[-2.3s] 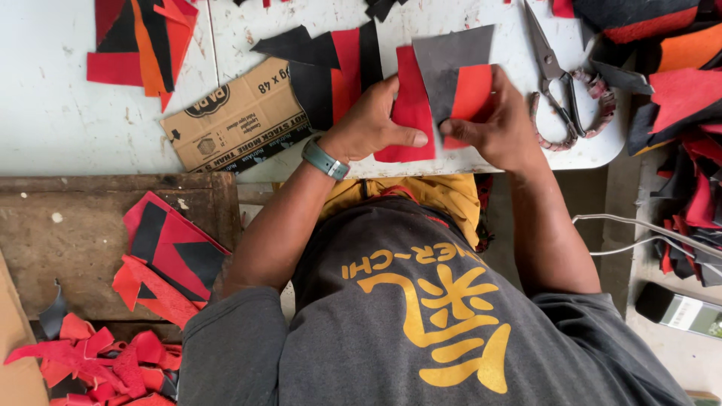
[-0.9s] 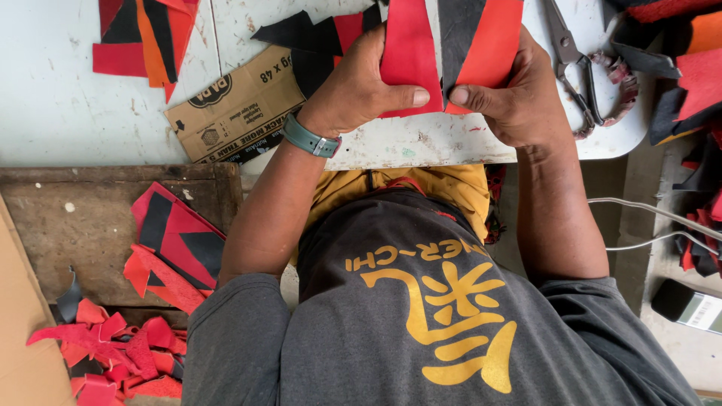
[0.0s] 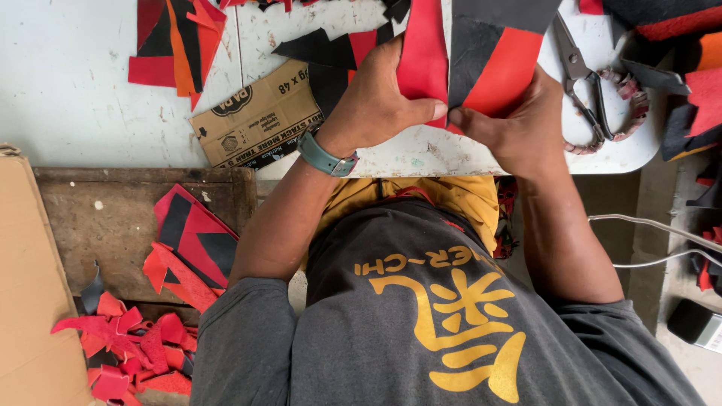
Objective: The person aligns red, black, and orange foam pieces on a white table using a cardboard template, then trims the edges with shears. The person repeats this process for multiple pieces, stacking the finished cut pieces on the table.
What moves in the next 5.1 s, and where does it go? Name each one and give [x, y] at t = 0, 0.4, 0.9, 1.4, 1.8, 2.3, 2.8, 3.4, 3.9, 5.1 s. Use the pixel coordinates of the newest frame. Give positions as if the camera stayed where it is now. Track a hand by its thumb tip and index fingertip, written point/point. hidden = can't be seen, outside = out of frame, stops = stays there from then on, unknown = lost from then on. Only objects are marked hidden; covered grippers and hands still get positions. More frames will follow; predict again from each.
red tapered foam strip: [425, 59] [446, 37] [448, 40] [467, 62] [448, 85] [437, 61] [429, 84] [424, 95] [429, 93] [427, 105]
black and orange foam patchwork: [494, 52] [539, 44] [516, 49] [518, 61] [520, 79] [505, 56] [483, 91] [471, 90] [472, 90] [462, 109]
left hand: [441, 106]/[436, 56] [451, 88]/[446, 71] [447, 80]/[445, 64] [442, 94]/[449, 62] [452, 70]/[456, 33] [440, 72]/[444, 16] [437, 99]/[439, 43] [430, 70]/[432, 49] [433, 70]/[432, 28] [433, 49]/[438, 26]
right hand: [450, 113]/[471, 71] [483, 84]/[488, 56] [468, 91]/[478, 59] [468, 102]/[473, 77] [476, 84]/[482, 57] [460, 82]/[467, 59] [454, 101]/[460, 69] [454, 75]/[468, 58] [450, 74]/[471, 62] [455, 62]/[459, 55]

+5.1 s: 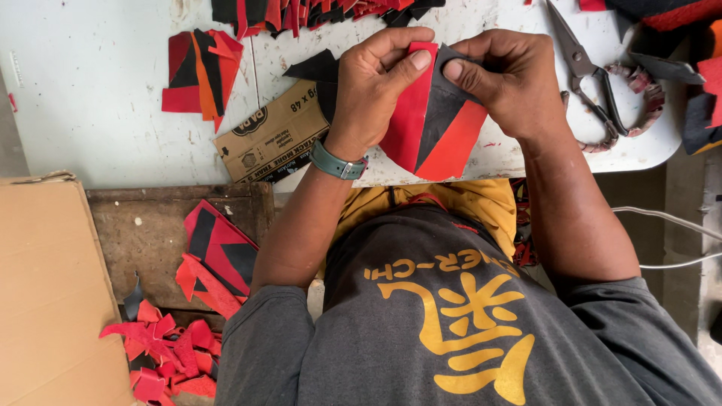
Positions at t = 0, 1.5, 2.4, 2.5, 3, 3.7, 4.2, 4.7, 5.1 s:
red tapered foam strip: [411, 111] [396, 118] [392, 84] [392, 84] [392, 84] [392, 84] [392, 84] [392, 84] hidden
black and orange foam patchwork: [453, 113] [437, 103] [430, 66] [430, 66] [430, 66] [430, 66] [430, 66] [430, 66] hidden
striped foam patchwork with pointed black corner: [323, 74] [352, 82] [362, 93] [363, 90] [381, 90] [377, 146] stops
printed cardboard template: [275, 135] [275, 135] [275, 135] [275, 135] [275, 135] [275, 129] [287, 146] [300, 77] [422, 92]
left hand: [424, 58]/[428, 36] [380, 132]/[381, 107] [390, 142]/[387, 126] [394, 148]/[393, 128] [397, 147]/[408, 136] [312, 138]/[272, 88] [290, 125]/[277, 116] [243, 41]/[242, 51] [443, 60]/[440, 43]
right hand: [447, 68]/[453, 62] [427, 167]/[431, 118] [448, 140]/[448, 113] [448, 140]/[448, 113] [448, 140]/[448, 113] [424, 130]/[420, 85] [424, 128]/[421, 81] [501, 126]/[505, 99] [510, 132]/[519, 112]

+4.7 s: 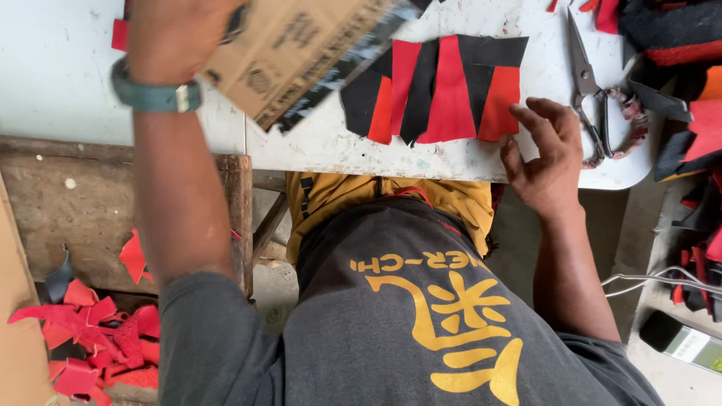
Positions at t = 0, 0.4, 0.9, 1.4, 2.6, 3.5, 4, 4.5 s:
printed cardboard template: [305, 45] [439, 85] [441, 85] [436, 80] [429, 74] [433, 74] [438, 72] [440, 62]
left hand: outside/[241, 0] [464, 57]/[462, 37] [427, 53]/[423, 5] [376, 109]/[354, 56] [363, 83]/[350, 40] [369, 111]/[366, 62] [370, 110]/[370, 57] [375, 120]/[375, 57]
right hand: [512, 136]/[522, 111] [518, 143]/[531, 125] [484, 143]/[500, 119] [492, 142]/[506, 115] [494, 141]/[507, 116] [502, 145]/[549, 97] [501, 139]/[548, 98] [490, 119]/[509, 79]

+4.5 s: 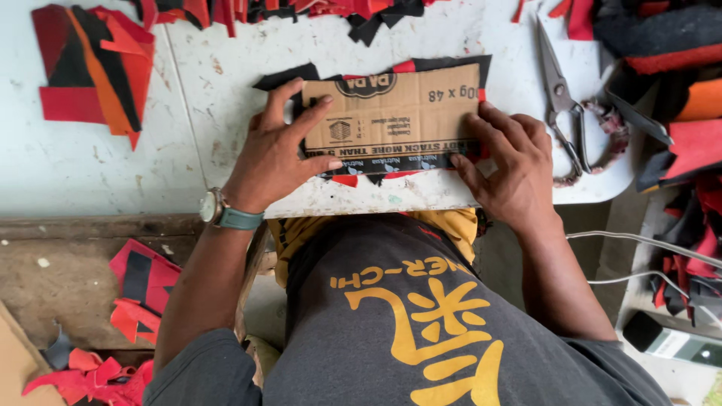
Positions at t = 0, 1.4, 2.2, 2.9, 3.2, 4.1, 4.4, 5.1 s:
black and orange foam patchwork: hidden hidden hidden [440, 130] [440, 130] [440, 130] [440, 130] [454, 152]
printed cardboard template: [393, 118] [393, 120] [389, 118] [404, 101] [360, 95] [215, 75] stops
left hand: [337, 169]/[327, 103] [336, 159]/[375, 130] [358, 168]/[392, 135] [363, 140]/[386, 113] [198, 119]/[181, 76] [370, 168]/[387, 125] [369, 156]/[386, 123] [414, 137]/[472, 118]
right hand: [457, 158]/[473, 116] [467, 157]/[464, 126] [560, 118]/[583, 84] [386, 217]/[376, 177] [385, 212]/[373, 173] [389, 177]/[420, 116] [389, 154]/[427, 89] [551, 174]/[579, 153]

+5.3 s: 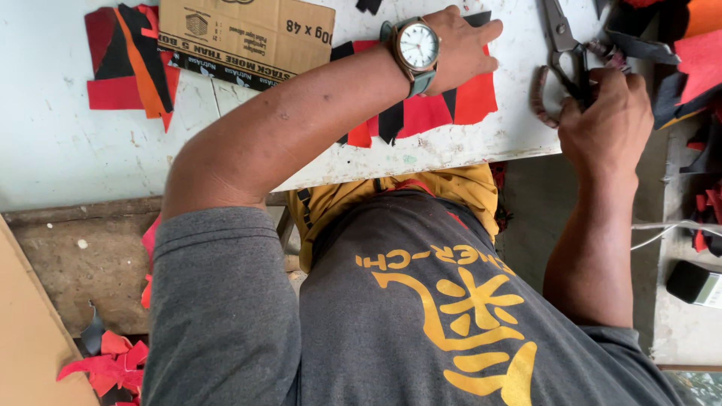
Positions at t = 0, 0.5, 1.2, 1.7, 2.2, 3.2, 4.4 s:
red tapered foam strip: [426, 111] outside outside outside outside [583, 19] [575, 55]
black and orange foam patchwork: [473, 88] outside [448, 19] outside [504, 19] [498, 46] [497, 85]
metal shears with wrapped handles: [563, 41] [624, 52] [609, 1] [540, 34] [540, 40] [528, 52] [547, 49]
left hand: [441, 76]/[476, 66] outside [442, 8]/outside [472, 3]/outside [480, 10]/[450, 0] [473, 29]/[450, 16] [480, 70]/[454, 71]
right hand: [571, 106]/[593, 82] [564, 112]/[575, 103] [505, 73]/[524, 39] [503, 106]/[487, 108] [498, 89]/[489, 94] [494, 80]/[486, 96] [500, 82]/[496, 59]

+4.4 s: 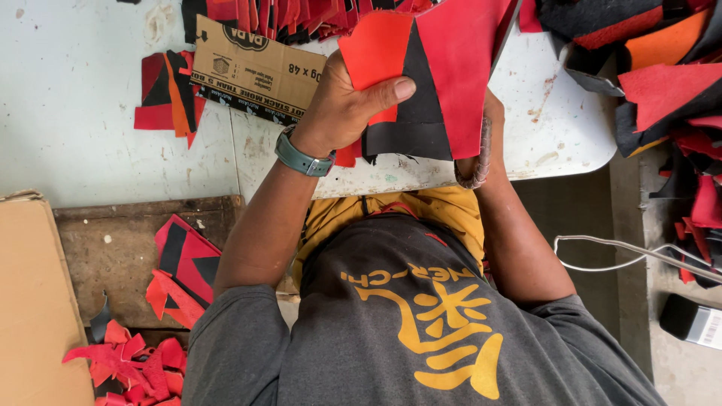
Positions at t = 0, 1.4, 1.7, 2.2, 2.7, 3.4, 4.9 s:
red tapered foam strip: [460, 65] [435, 33] [433, 35] [433, 36] [431, 37] [418, 142] [391, 115]
black and orange foam patchwork: [400, 90] [376, 49] [375, 50] [375, 51] [373, 52] [456, 131] [427, 100]
metal shears with wrapped handles: [492, 77] [452, 104] [450, 104] [450, 104] [447, 105] [513, 88] [389, 72]
left hand: [410, 87]/[393, 89] [367, 27]/outside [366, 27]/outside [364, 29]/outside [362, 29]/[347, 3] [433, 120]/[460, 98] unknown
right hand: [444, 102]/[442, 84] [432, 140]/[444, 146] [432, 138]/[445, 147] [434, 135]/[443, 154] [433, 134]/[440, 157] [524, 131]/[550, 114] [417, 108]/[416, 83]

